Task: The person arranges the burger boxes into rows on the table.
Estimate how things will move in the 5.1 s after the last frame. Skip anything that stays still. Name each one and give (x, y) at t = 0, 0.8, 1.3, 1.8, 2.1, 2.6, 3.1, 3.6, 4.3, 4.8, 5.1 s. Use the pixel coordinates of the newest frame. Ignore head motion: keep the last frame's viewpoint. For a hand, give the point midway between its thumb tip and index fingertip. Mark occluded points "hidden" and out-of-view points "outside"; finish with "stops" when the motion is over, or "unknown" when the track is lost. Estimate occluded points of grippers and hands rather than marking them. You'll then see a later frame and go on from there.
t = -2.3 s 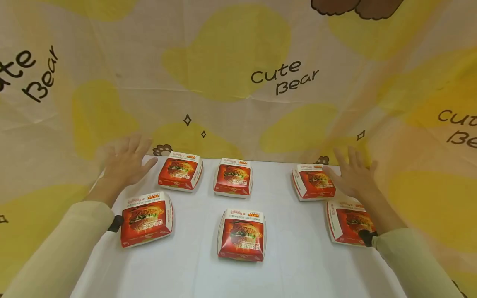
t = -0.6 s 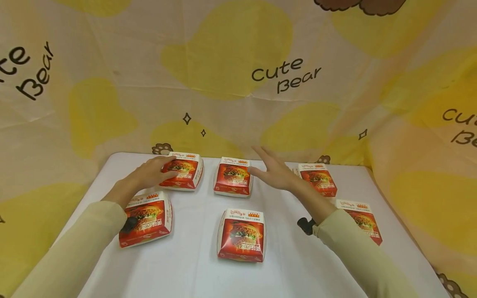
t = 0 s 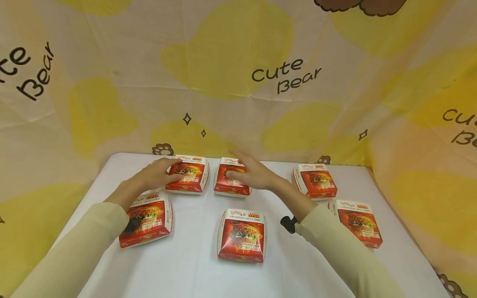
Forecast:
red and white burger box: (187, 175) (194, 179) (197, 181) (198, 182) (198, 181) (198, 182) (196, 182) (195, 183) (193, 183) stops
left hand: (179, 169) (186, 172) (187, 173) (187, 174) (187, 174) (187, 174) (184, 171) (182, 174) stops
right hand: (225, 162) (205, 172) (202, 176) (205, 180) (206, 180) (206, 177) (203, 177) (202, 179) (203, 181) (202, 174) (201, 176)

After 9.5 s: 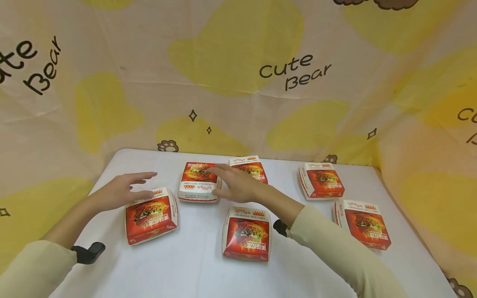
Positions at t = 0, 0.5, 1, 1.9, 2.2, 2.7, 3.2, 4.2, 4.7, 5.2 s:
red and white burger box: (152, 215) (152, 216) (155, 223) (168, 231) (173, 231) (177, 233) (180, 233) (187, 233) stops
left hand: (153, 185) (148, 199) (151, 207) (163, 213) (167, 214) (173, 217) (175, 218) (178, 215) stops
right hand: (206, 181) (205, 192) (200, 201) (191, 213) (190, 218) (190, 228) (191, 229) (193, 219) (193, 219) (195, 224)

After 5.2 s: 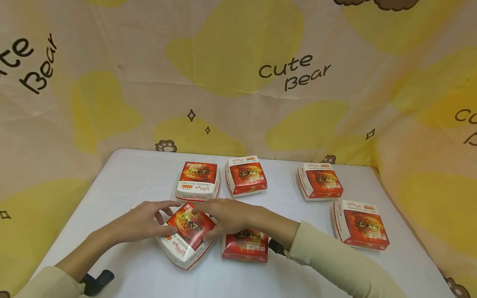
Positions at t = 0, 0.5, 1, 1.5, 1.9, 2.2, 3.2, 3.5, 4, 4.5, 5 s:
left hand: (178, 218) (176, 213) (174, 213) (173, 212) (173, 212) (172, 208) (230, 222) (233, 228) (233, 228) (234, 227) (233, 222)
right hand: (194, 224) (197, 219) (198, 216) (197, 213) (197, 212) (207, 206) (252, 210) stops

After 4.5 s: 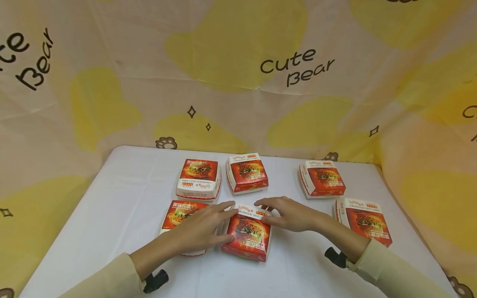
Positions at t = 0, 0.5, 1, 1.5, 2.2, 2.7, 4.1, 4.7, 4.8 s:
left hand: (234, 226) (233, 221) (232, 217) (238, 222) (237, 220) stops

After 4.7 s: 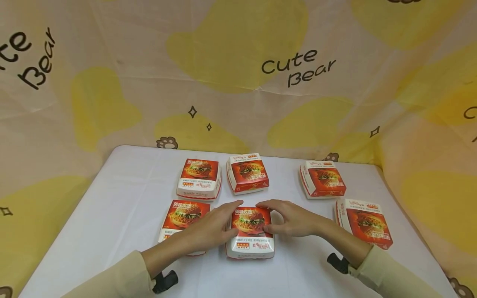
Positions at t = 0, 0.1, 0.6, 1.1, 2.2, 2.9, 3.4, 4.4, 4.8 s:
left hand: (239, 216) (238, 217) (239, 196) (240, 179) stops
right hand: (256, 217) (256, 217) (260, 194) (259, 168) (253, 161) (253, 162) (254, 167) stops

